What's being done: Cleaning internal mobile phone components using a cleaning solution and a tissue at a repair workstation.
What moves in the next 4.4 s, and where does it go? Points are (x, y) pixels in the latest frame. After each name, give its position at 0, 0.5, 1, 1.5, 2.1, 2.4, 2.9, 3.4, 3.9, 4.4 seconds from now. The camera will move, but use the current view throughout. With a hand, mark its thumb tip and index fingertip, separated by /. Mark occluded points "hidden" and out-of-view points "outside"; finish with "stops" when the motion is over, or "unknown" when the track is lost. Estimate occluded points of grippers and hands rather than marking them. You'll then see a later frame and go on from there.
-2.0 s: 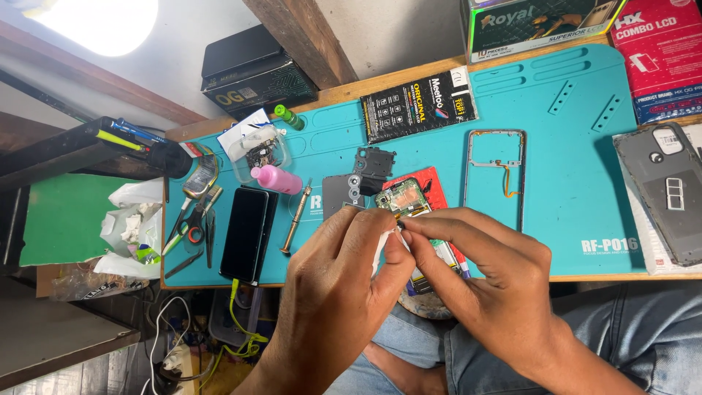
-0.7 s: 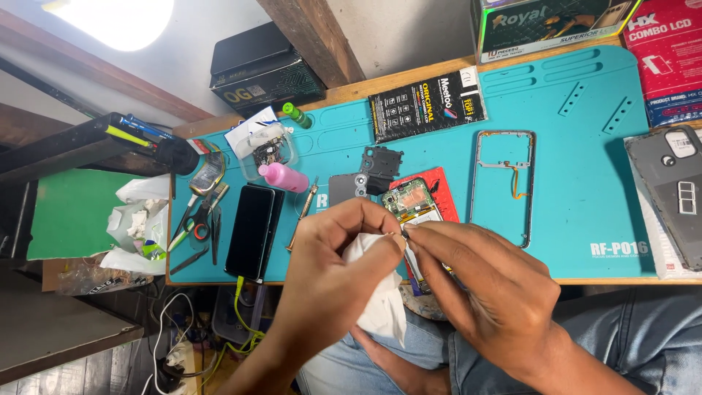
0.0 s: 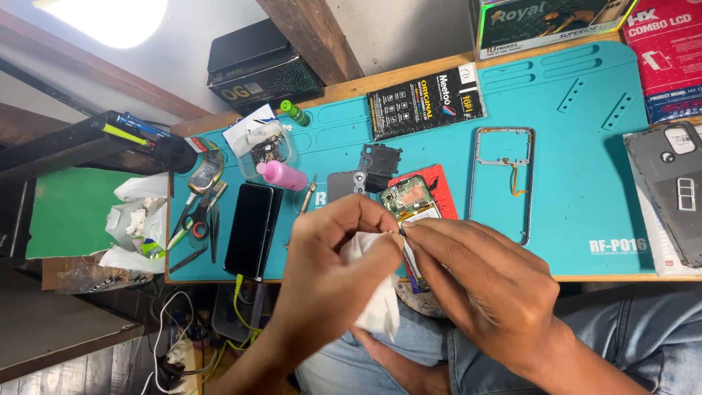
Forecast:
white tissue: (375, 283) (368, 314) (340, 269) (359, 291) (354, 260) (372, 286) (273, 257) (223, 228) (247, 175) (253, 175)
small black phone camera module: (401, 230) (399, 229) (416, 227) (417, 226) (415, 236) (415, 230) (429, 223) (432, 224) stops
left hand: (392, 248)/(397, 245) (389, 233)/(389, 238) (390, 251)/(388, 240) (377, 248)/(385, 245) (401, 241)/(388, 231) (370, 237)/(394, 223) (288, 234)/(286, 225) (239, 214)/(229, 193) (245, 181)/(247, 169) (251, 182)/(252, 169)
right hand: (418, 257)/(418, 234) (418, 252)/(411, 225) (431, 238)/(418, 229) (433, 237)/(420, 227) (425, 250)/(408, 236) (427, 241)/(413, 229) (443, 233)/(430, 225) (443, 232)/(432, 226) stops

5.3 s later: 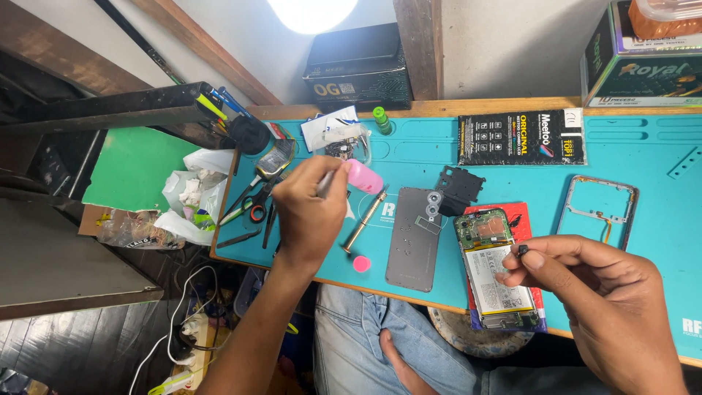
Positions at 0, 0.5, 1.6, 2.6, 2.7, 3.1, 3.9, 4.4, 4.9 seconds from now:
white tissue: (328, 187) (333, 224) (403, 292) (454, 327) (454, 329) (462, 294) (485, 283) stops
small black phone camera module: (522, 250) (529, 248) (523, 245) (507, 246) (507, 246) (506, 247) (511, 250) stops
left hand: (343, 169)/(342, 169) (308, 177)/(307, 176) (404, 244)/(415, 227) (453, 259)/(462, 257) (454, 259)/(463, 261) (485, 274)/(492, 257) (504, 274)/(508, 253) stops
right hand: (534, 262)/(521, 251) (541, 259)/(529, 249) (537, 257)/(523, 242) (519, 263)/(508, 246) (518, 263)/(507, 247) (515, 264)/(507, 248) (517, 272)/(522, 255) (514, 276)/(520, 259) (517, 281)/(523, 261)

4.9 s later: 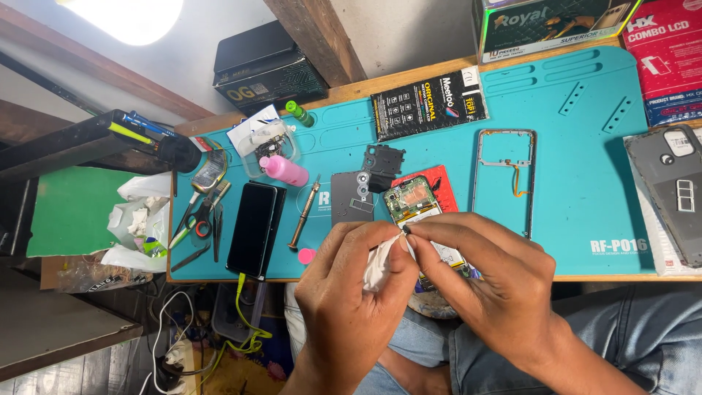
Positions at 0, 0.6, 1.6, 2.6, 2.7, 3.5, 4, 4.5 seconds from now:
white tissue: (378, 263) (373, 275) (383, 265) (394, 270) (400, 292) (372, 264) (393, 289) (378, 261)
small black phone camera module: (406, 229) (416, 225) (413, 223) (405, 225) (404, 224) (414, 226) (415, 227) (417, 215)
right hand: (417, 252)/(417, 232) (428, 240)/(417, 232) (421, 244)/(425, 221) (418, 242)/(419, 229) (419, 245)/(417, 225) (427, 237)/(416, 227) (430, 238)/(418, 226) (426, 235)/(424, 215)

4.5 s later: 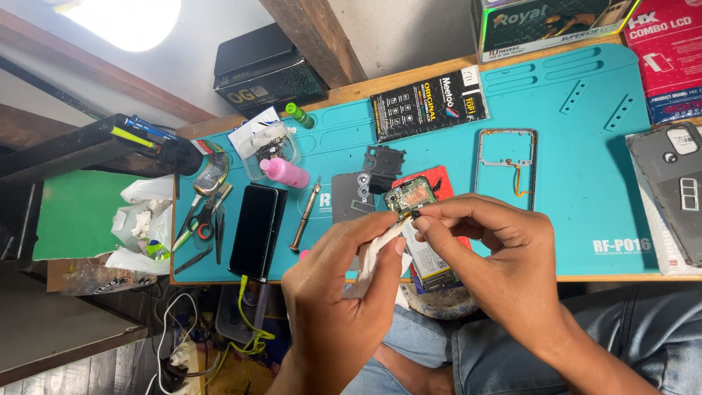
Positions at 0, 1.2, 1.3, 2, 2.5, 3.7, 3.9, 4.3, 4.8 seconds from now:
white tissue: (375, 260) (386, 249) (386, 249) (395, 282) (389, 309) (350, 261) (348, 269) (367, 278) (364, 272)
small black phone camera module: (415, 215) (408, 221) (407, 220) (405, 223) (404, 226) (415, 221) (406, 236) stops
left hand: (395, 246)/(385, 221) (406, 242)/(399, 220) (406, 242)/(397, 221) (397, 242)/(398, 232) (394, 233)/(402, 233) (381, 240)/(385, 227) (388, 251)/(392, 233) stops
right hand: (423, 234)/(422, 215) (418, 245)/(418, 223) (416, 244)/(418, 221) (419, 245)/(421, 226) (417, 246)/(420, 228) (425, 242)/(423, 223) (419, 255)/(415, 231) (418, 246)/(418, 227) (419, 250)/(412, 228)

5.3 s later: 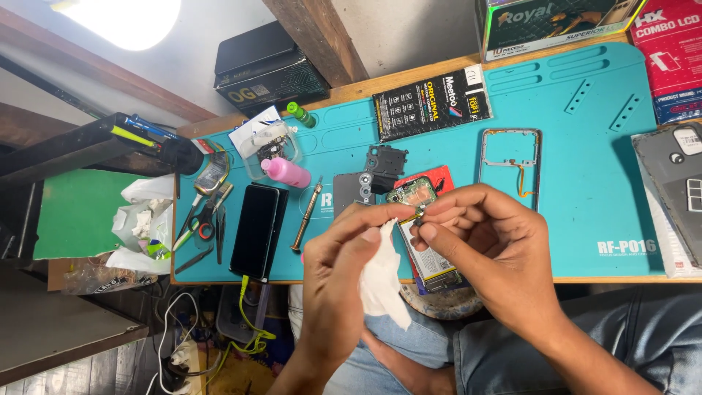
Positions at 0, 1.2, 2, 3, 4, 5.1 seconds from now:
white tissue: (383, 276) (422, 253) (403, 261) (378, 273) (383, 264) (409, 249)
small black phone camera module: (420, 215) (419, 200) (424, 203) (429, 204) (434, 213) (434, 214)
left hand: (373, 239)/(411, 217) (421, 251)/(411, 216) (418, 251)/(426, 228) (391, 242)/(393, 236) (416, 246)/(410, 239) (426, 241)/(427, 217)
right hand: (427, 237)/(429, 216) (435, 233)/(429, 185) (431, 237)/(423, 188) (437, 214)/(429, 200) (441, 227)/(434, 211) (440, 237)/(443, 217)

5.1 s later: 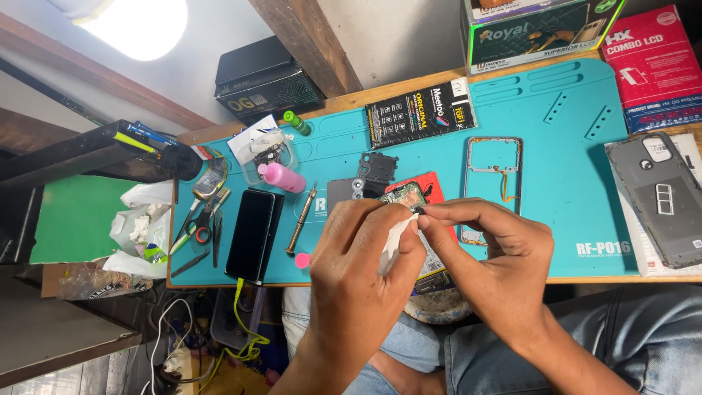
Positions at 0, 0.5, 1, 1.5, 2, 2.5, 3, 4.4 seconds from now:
white tissue: (394, 241) (388, 251) (382, 247) (384, 272) (383, 275) (377, 276) (376, 267) (389, 243)
small black phone camera module: (419, 211) (415, 216) (414, 221) (416, 216) (414, 220) (412, 230) (416, 220) (415, 212)
left hand: (410, 234)/(410, 210) (409, 236)/(405, 217) (404, 236)/(401, 214) (406, 237)/(407, 226) (406, 240)/(405, 230) (402, 241)/(406, 234) (402, 238)/(398, 230) (408, 231)/(404, 214)
right hand: (425, 232)/(427, 213) (424, 237)/(427, 214) (426, 241)/(423, 220) (425, 235)/(423, 215) (423, 239)/(421, 219) (425, 245)/(415, 228) (424, 240)/(421, 222) (423, 232)/(422, 215)

